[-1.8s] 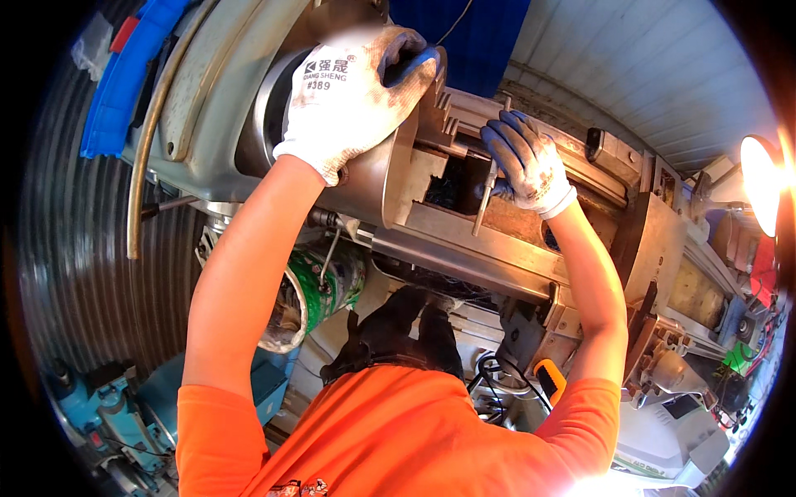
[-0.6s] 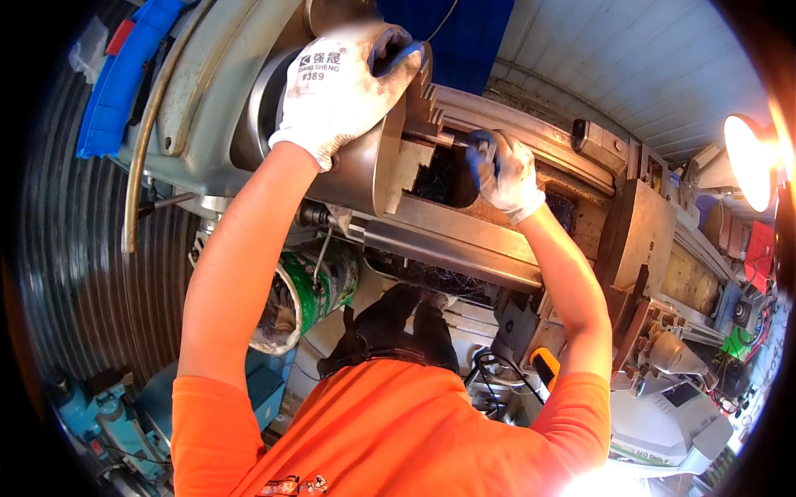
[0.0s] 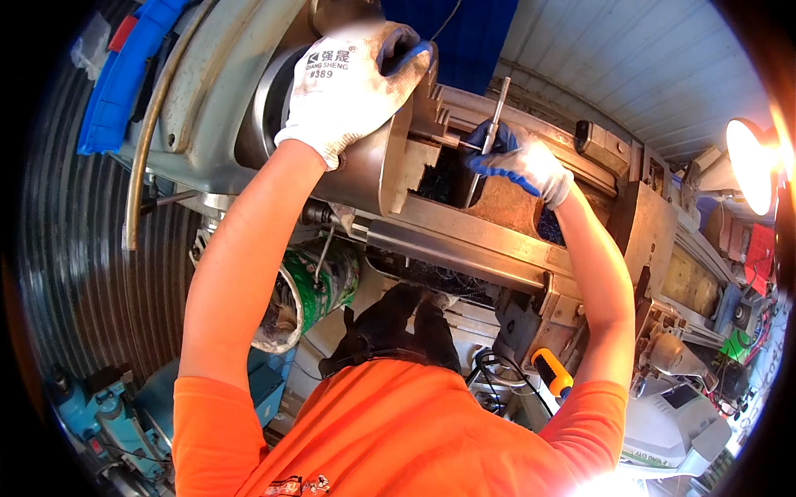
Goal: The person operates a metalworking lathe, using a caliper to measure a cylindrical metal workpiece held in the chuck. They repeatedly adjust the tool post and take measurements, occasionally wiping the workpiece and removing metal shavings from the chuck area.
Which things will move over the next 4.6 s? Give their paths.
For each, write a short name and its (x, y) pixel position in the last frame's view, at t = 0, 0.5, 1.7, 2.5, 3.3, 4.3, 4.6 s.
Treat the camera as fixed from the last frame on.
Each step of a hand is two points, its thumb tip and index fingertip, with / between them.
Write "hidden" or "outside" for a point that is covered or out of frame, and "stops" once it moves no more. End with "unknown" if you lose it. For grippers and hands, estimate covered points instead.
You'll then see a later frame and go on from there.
right hand: (481, 166)/(477, 146) (474, 145)/(478, 133) (483, 138)/(464, 137) (501, 145)/(508, 117) (474, 125)/(472, 125) (477, 137)/(475, 158) (479, 148)/(476, 147)

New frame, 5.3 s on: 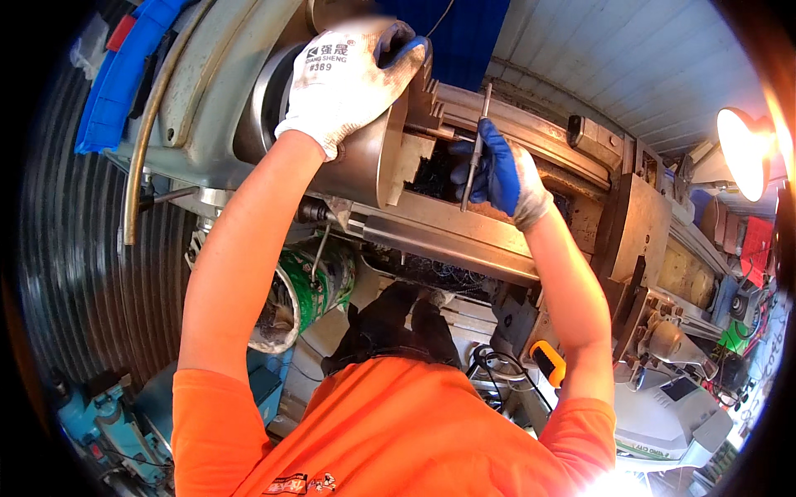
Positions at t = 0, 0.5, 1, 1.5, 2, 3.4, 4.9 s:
right hand: (485, 123)/(464, 146) (476, 156)/(473, 119) (472, 145)/(472, 135) (478, 124)/(463, 146) (491, 151)/(471, 123) (474, 132)/(469, 131) (498, 146)/(477, 133)

